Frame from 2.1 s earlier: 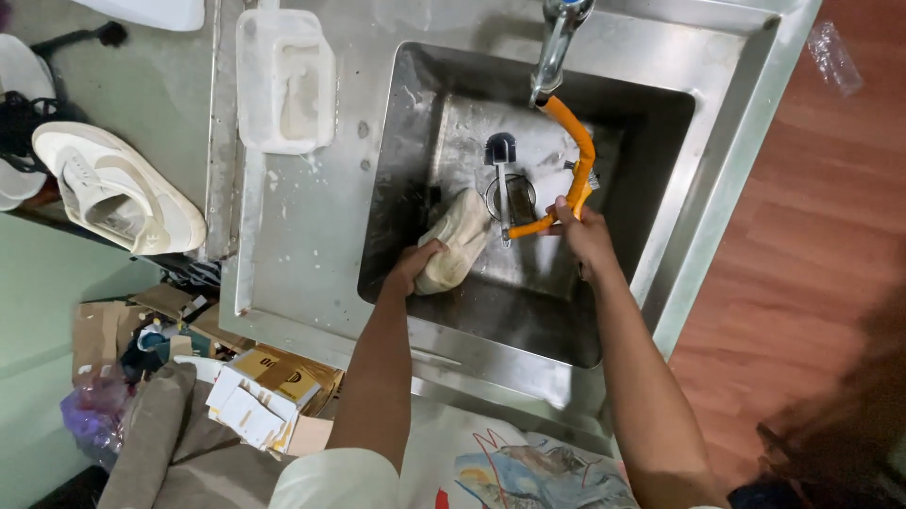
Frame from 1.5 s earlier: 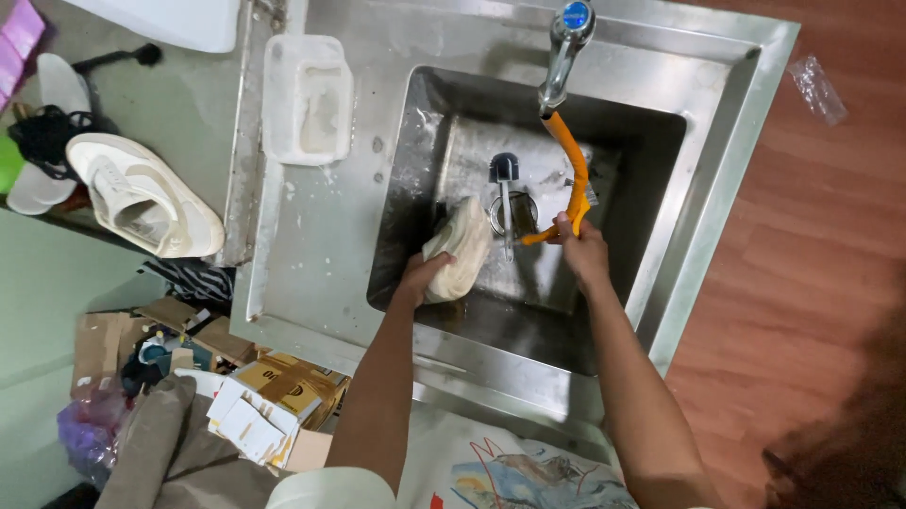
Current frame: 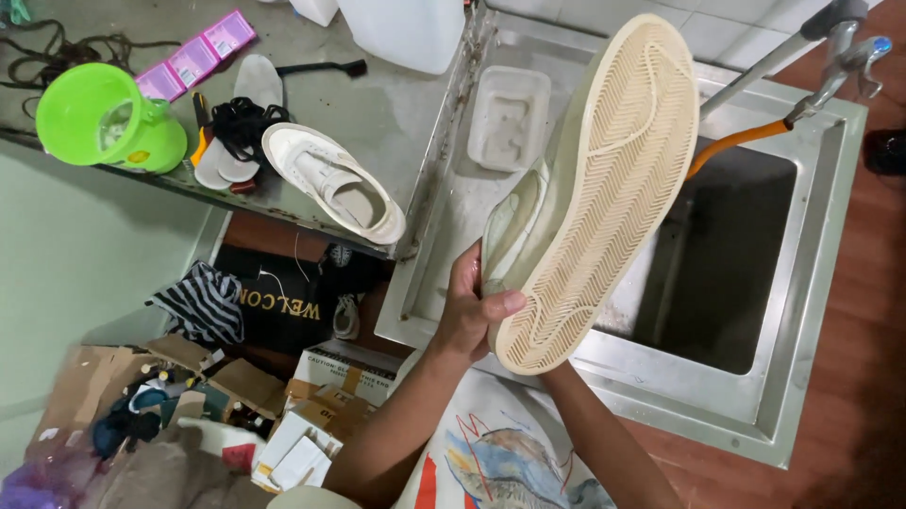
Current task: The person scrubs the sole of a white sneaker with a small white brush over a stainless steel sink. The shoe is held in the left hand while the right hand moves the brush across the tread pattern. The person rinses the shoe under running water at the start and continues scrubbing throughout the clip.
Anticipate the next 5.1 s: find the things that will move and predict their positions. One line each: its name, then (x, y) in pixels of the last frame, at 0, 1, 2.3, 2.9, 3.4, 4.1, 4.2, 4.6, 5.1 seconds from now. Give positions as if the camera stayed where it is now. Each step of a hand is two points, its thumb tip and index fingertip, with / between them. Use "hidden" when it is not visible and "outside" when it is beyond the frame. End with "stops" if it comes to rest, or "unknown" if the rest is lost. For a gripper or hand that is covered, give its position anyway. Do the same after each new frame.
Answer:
white sneaker with cream sole: (595, 198) (604, 194) (628, 189) (623, 206) (604, 204) (615, 207) (619, 209) (622, 211) (613, 211)
thin white cleaning pick: hidden (733, 374) (710, 488) (712, 496) (712, 504) (741, 503) (740, 497) stops
left hand: (532, 299)/(531, 245) (527, 292)/(528, 236) (570, 297)/(569, 231) (572, 332)/(537, 249) (561, 344)/(505, 266) (594, 362)/(527, 247) (598, 363)/(525, 243) (603, 363)/(530, 243) (595, 365)/(523, 251)
right hand: (566, 333)/(576, 315) (716, 376)/(726, 368) (656, 427)/(680, 447) (657, 436)/(678, 456) (667, 446)/(701, 478) (684, 455)/(733, 483) (689, 442)/(730, 475) (695, 448)/(730, 476) (687, 446)/(729, 472)

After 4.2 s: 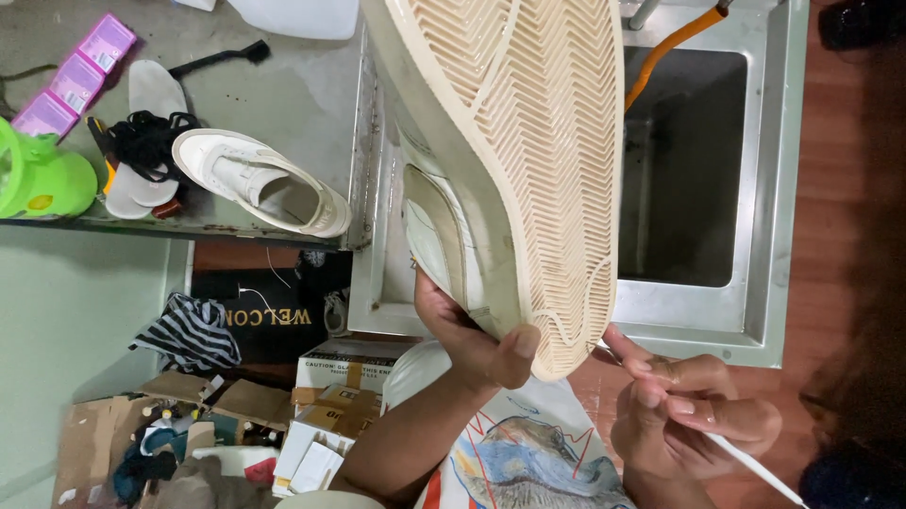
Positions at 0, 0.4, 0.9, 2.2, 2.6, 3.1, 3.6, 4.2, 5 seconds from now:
white sneaker with cream sole: (517, 163) (518, 164) (511, 167) (521, 153) (536, 149) (631, 142) (633, 159) (640, 163) (522, 158)
thin white cleaning pick: (702, 430) (705, 433) (701, 427) (672, 430) (715, 419) (796, 436) (809, 436) (836, 421) (724, 443)
left hand: (525, 331)/(439, 221) (528, 330)/(442, 220) (523, 334)/(438, 230) (502, 291)/(468, 221) (529, 293)/(487, 220) (628, 293)/(574, 212) (649, 312)/(572, 225) (651, 318)/(586, 224) (581, 329)/(523, 273)
right hand: (645, 386)/(691, 409) (651, 391)/(690, 411) (643, 390)/(689, 407) (605, 399)/(634, 412) (677, 400)/(680, 412) (711, 392)/(757, 433) (739, 399)/(773, 433) (768, 374)/(800, 414) (683, 403)/(710, 441)

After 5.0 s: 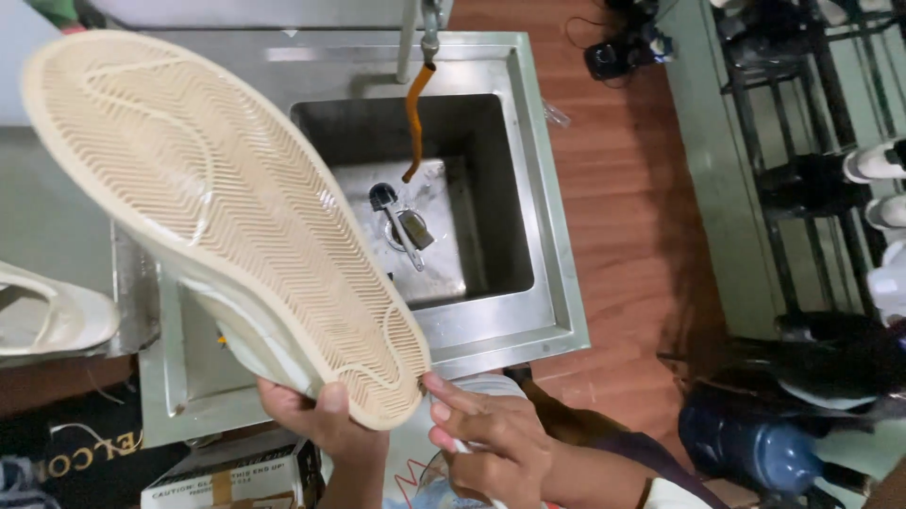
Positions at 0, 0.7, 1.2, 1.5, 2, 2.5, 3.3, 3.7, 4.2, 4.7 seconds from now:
white sneaker with cream sole: (238, 229) (238, 237) (244, 206) (334, 215) (314, 217) (309, 228) (336, 215) (377, 217) (409, 221) (402, 220)
thin white cleaning pick: (470, 460) (509, 436) (497, 429) (547, 397) (537, 415) (488, 445) (521, 441) (529, 438) (540, 451) (555, 437)
left hand: (334, 386)/(285, 340) (298, 377)/(248, 346) (287, 362)/(249, 313) (381, 340)/(321, 290) (358, 358)/(302, 290) (359, 359)/(309, 297) (361, 342)/(324, 282) (384, 352)/(351, 288) (408, 348)/(373, 285) (403, 343)/(367, 285)
right hand: (431, 432)/(460, 462) (448, 400)/(460, 426) (433, 380)/(450, 408) (479, 363)/(499, 394) (477, 381)/(506, 418) (450, 426)/(466, 439) (474, 443)/(489, 453) (471, 428)/(483, 441) (476, 418)/(502, 441) (486, 414)/(515, 444)

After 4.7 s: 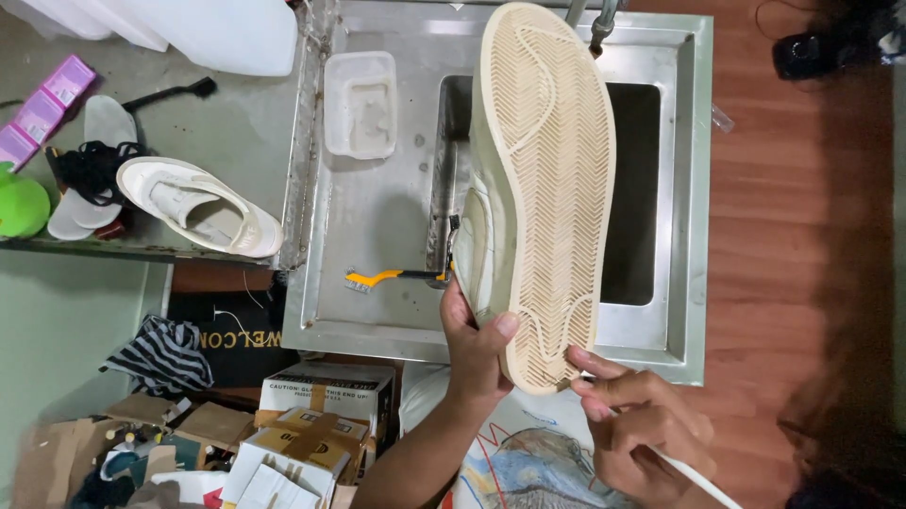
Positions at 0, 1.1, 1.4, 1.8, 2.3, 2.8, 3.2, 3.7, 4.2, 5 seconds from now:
white sneaker with cream sole: (538, 198) (545, 200) (558, 203) (577, 217) (587, 221) (603, 221) (600, 209) (604, 213) (584, 210) (526, 198)
thin white cleaning pick: (660, 454) (661, 435) (662, 448) (679, 463) (697, 481) (692, 473) (745, 449) (703, 450) (698, 452) (677, 466)
left hand: (513, 317)/(488, 254) (521, 310)/(501, 252) (533, 314)/(513, 258) (545, 325)/(530, 266) (551, 328)/(531, 268) (558, 327)/(543, 268) (550, 320)/(539, 259) (555, 324)/(543, 263) (537, 322)/(522, 264) (512, 337)/(487, 266)
right hand: (586, 407)/(611, 446) (593, 385)/(616, 425) (587, 386)/(610, 422) (601, 396)/(629, 443) (619, 422)/(639, 458) (620, 403)/(632, 439) (654, 396)/(679, 443) (614, 389)/(633, 423) (604, 391)/(635, 440) (605, 413)/(629, 448)

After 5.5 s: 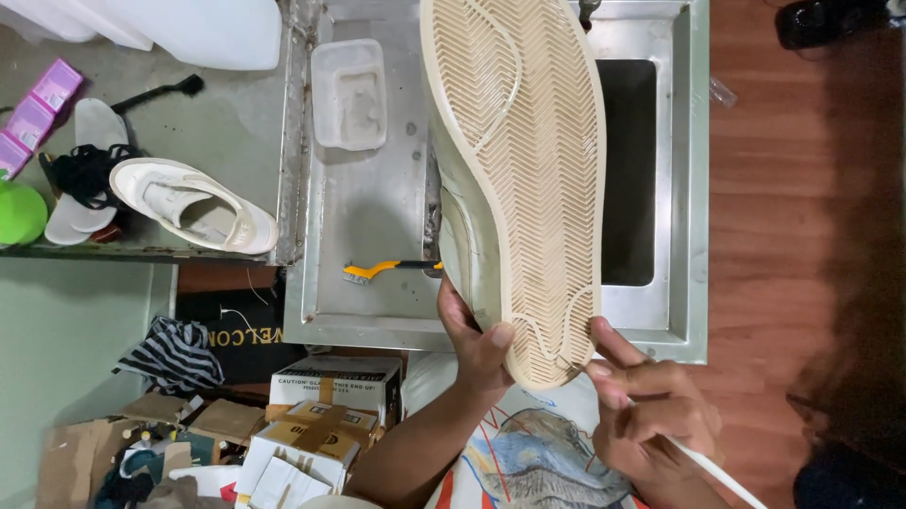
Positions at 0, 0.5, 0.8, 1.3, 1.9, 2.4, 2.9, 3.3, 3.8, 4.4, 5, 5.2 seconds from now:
white sneaker with cream sole: (521, 177) (514, 180) (506, 185) (503, 182) (507, 177) (517, 177) (521, 181) (517, 182) (521, 180) (522, 182) (570, 190) (582, 194)
thin white cleaning pick: (675, 443) (658, 455) (660, 459) (659, 457) (682, 435) (653, 452) (657, 448) (653, 447) (641, 446) (641, 454) (663, 460) (651, 451)
left hand: (504, 331)/(473, 253) (515, 346)/(465, 249) (509, 344)/(463, 258) (500, 330)/(465, 257) (501, 324)/(460, 247) (506, 323)/(477, 249) (512, 324)/(483, 251) (511, 323)/(480, 252) (512, 322)/(486, 249) (512, 322)/(490, 246) (523, 319)/(512, 243) (531, 321)/(518, 251)
right hand: (611, 389)/(630, 432) (585, 404)/(613, 435) (581, 414)/(610, 429) (585, 398)/(605, 426) (605, 372)/(620, 410) (582, 383)/(605, 408) (594, 375)/(614, 411) (597, 381)/(617, 428) (597, 384)/(614, 444) (586, 384)/(594, 425) (609, 398)/(624, 445) (597, 391)/(610, 437)

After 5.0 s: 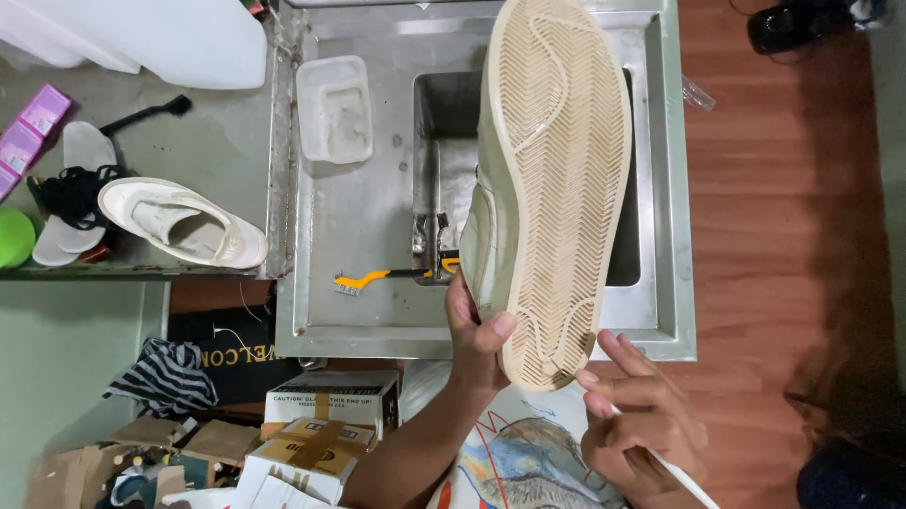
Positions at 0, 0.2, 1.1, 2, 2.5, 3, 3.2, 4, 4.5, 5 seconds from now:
white sneaker with cream sole: (549, 191) (562, 194) (553, 194) (537, 188) (535, 191) (526, 189) (530, 192) (521, 183) (501, 190) (437, 191)
thin white cleaning pick: (650, 451) (637, 442) (613, 455) (630, 442) (626, 447) (619, 451) (641, 451) (620, 440) (576, 417) (470, 422)
left hand: (509, 318)/(497, 246) (518, 320)/(503, 253) (530, 319)/(512, 253) (526, 322)/(489, 256) (528, 328)/(492, 257) (523, 325)/(489, 254) (524, 328)/(486, 257) (521, 320)/(482, 255) (484, 311)/(463, 243) (399, 303)/(408, 242)
right hand: (596, 393)/(612, 438) (583, 385)/(598, 431) (560, 398)/(581, 445) (565, 399)/(590, 430) (574, 395)/(587, 429) (566, 392)/(585, 430) (597, 393)/(609, 441) (573, 380)/(584, 421) (527, 360)/(537, 404) (445, 370)/(449, 421)

